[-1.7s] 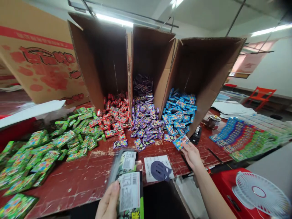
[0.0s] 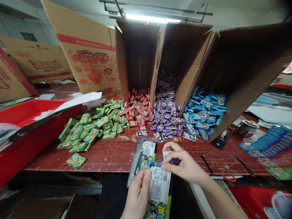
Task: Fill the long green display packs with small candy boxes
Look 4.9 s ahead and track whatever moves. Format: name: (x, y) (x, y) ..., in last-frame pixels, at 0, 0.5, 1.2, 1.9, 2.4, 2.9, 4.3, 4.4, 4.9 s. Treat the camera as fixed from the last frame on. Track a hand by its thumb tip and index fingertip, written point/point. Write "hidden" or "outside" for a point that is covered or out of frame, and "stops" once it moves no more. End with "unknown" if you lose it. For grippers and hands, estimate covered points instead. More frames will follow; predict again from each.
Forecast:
long green display pack: (158, 196) (142, 183) (139, 182) (151, 196) (135, 177) (130, 172) (130, 183) (128, 181) (125, 182)
small purple candy box: hidden (158, 137) (165, 134) (150, 161) hidden hidden hidden hidden hidden
small red candy box: hidden hidden hidden hidden (142, 125) (150, 131) hidden hidden hidden
left hand: (152, 172)/(155, 183) (135, 164)/(135, 170) (132, 164)/(134, 170) (145, 170)/(147, 178) (132, 163)/(131, 164) (127, 160)/(127, 162) (124, 166)/(126, 171) (121, 165)/(123, 171) (119, 163)/(121, 169)
right hand: (161, 169)/(162, 169) (158, 137)/(160, 134) (162, 130)/(164, 132) (155, 163)/(154, 166) (140, 125)/(144, 125) (149, 128)/(152, 127) (128, 145)/(131, 153) (122, 133)/(124, 138) (138, 135)/(137, 132)

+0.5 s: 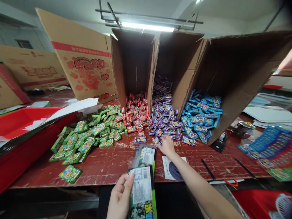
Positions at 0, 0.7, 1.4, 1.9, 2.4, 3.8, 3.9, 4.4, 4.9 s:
long green display pack: (142, 198) (139, 197) (152, 213) (135, 190) (129, 185) (130, 199) (127, 195) (124, 197) (144, 205)
small purple candy box: (157, 143) (164, 140) (150, 172) hidden hidden hidden hidden hidden hidden
small red candy box: hidden hidden hidden (140, 131) (148, 137) hidden hidden hidden hidden
small green candy box: hidden hidden hidden hidden hidden hidden hidden (131, 144) (152, 151)
left hand: (134, 176)/(135, 182) (131, 176)/(133, 182) (145, 183)/(148, 191) (130, 175)/(130, 175) (125, 171)/(125, 173) (122, 178)/(125, 184) (120, 178)/(121, 184) (117, 176)/(119, 182) (136, 179)/(138, 183)
right hand: (157, 144)/(159, 140) (161, 136)/(163, 138) (155, 174)/(154, 177) (138, 131)/(142, 131) (147, 135)/(151, 133) (126, 154)/(130, 163) (120, 140)/(122, 146) (137, 143)/(135, 139) (155, 143)/(153, 141)

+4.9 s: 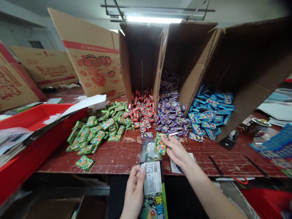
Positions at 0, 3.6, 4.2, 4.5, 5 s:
long green display pack: (153, 192) (134, 162) (136, 161) (144, 170) (183, 184)
left hand: (145, 169)/(147, 172) (119, 132)/(117, 133) (129, 136)/(126, 134) (142, 144)/(137, 140) (181, 156)/(179, 156)
right hand: (164, 137)/(161, 135) (155, 208)/(145, 189) (160, 188)/(148, 183) (158, 191)/(150, 194) (183, 151)/(185, 147)

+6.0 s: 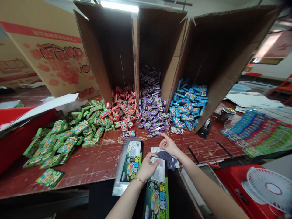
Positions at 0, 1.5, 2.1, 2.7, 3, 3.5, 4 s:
long green display pack: (157, 189) (160, 193) (144, 200) (140, 213) outside outside (140, 214)
left hand: (162, 160)/(159, 158) (165, 186)/(151, 155) (134, 195)/(126, 172) (131, 185)/(130, 183) (134, 187)/(133, 180) (134, 184)/(137, 186) (146, 183)/(138, 175)
right hand: (160, 148)/(159, 134) (169, 164)/(167, 141) (157, 190)/(164, 169) (149, 182)/(154, 165) (147, 183)/(154, 161) (149, 182)/(151, 161) (139, 175)/(143, 176)

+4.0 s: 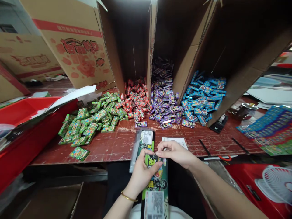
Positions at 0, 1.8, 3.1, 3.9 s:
long green display pack: (155, 186) (244, 126) stops
long green display pack: (145, 146) (148, 141) (139, 132) (142, 137)
left hand: (161, 162)/(153, 156) (151, 153)/(145, 137) (138, 129)/(139, 131) (143, 123)/(145, 126)
right hand: (156, 154)/(159, 155) (216, 129)/(216, 127) (141, 121)/(141, 123) (148, 121)/(153, 126)

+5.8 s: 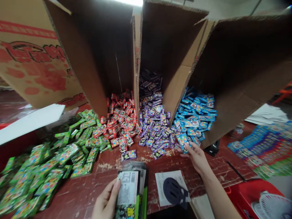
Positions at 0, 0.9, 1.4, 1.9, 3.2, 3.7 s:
long green display pack: (127, 200) (144, 212) outside (135, 210) outside outside
small blue candy box: (184, 143) (155, 176) (159, 186) hidden hidden hidden
small purple candy box: hidden hidden hidden hidden (121, 160) (124, 180)
left hand: (120, 182)/(123, 178) (139, 190)/(145, 188) (145, 194)/(150, 199) (128, 189)/(132, 189) (106, 197)/(115, 194) (112, 199)/(121, 200)
right hand: (184, 145)/(183, 144) (150, 168)/(148, 167) (153, 174)/(150, 182) (137, 188)/(138, 187) (113, 159)/(116, 151) (115, 174)/(117, 175)

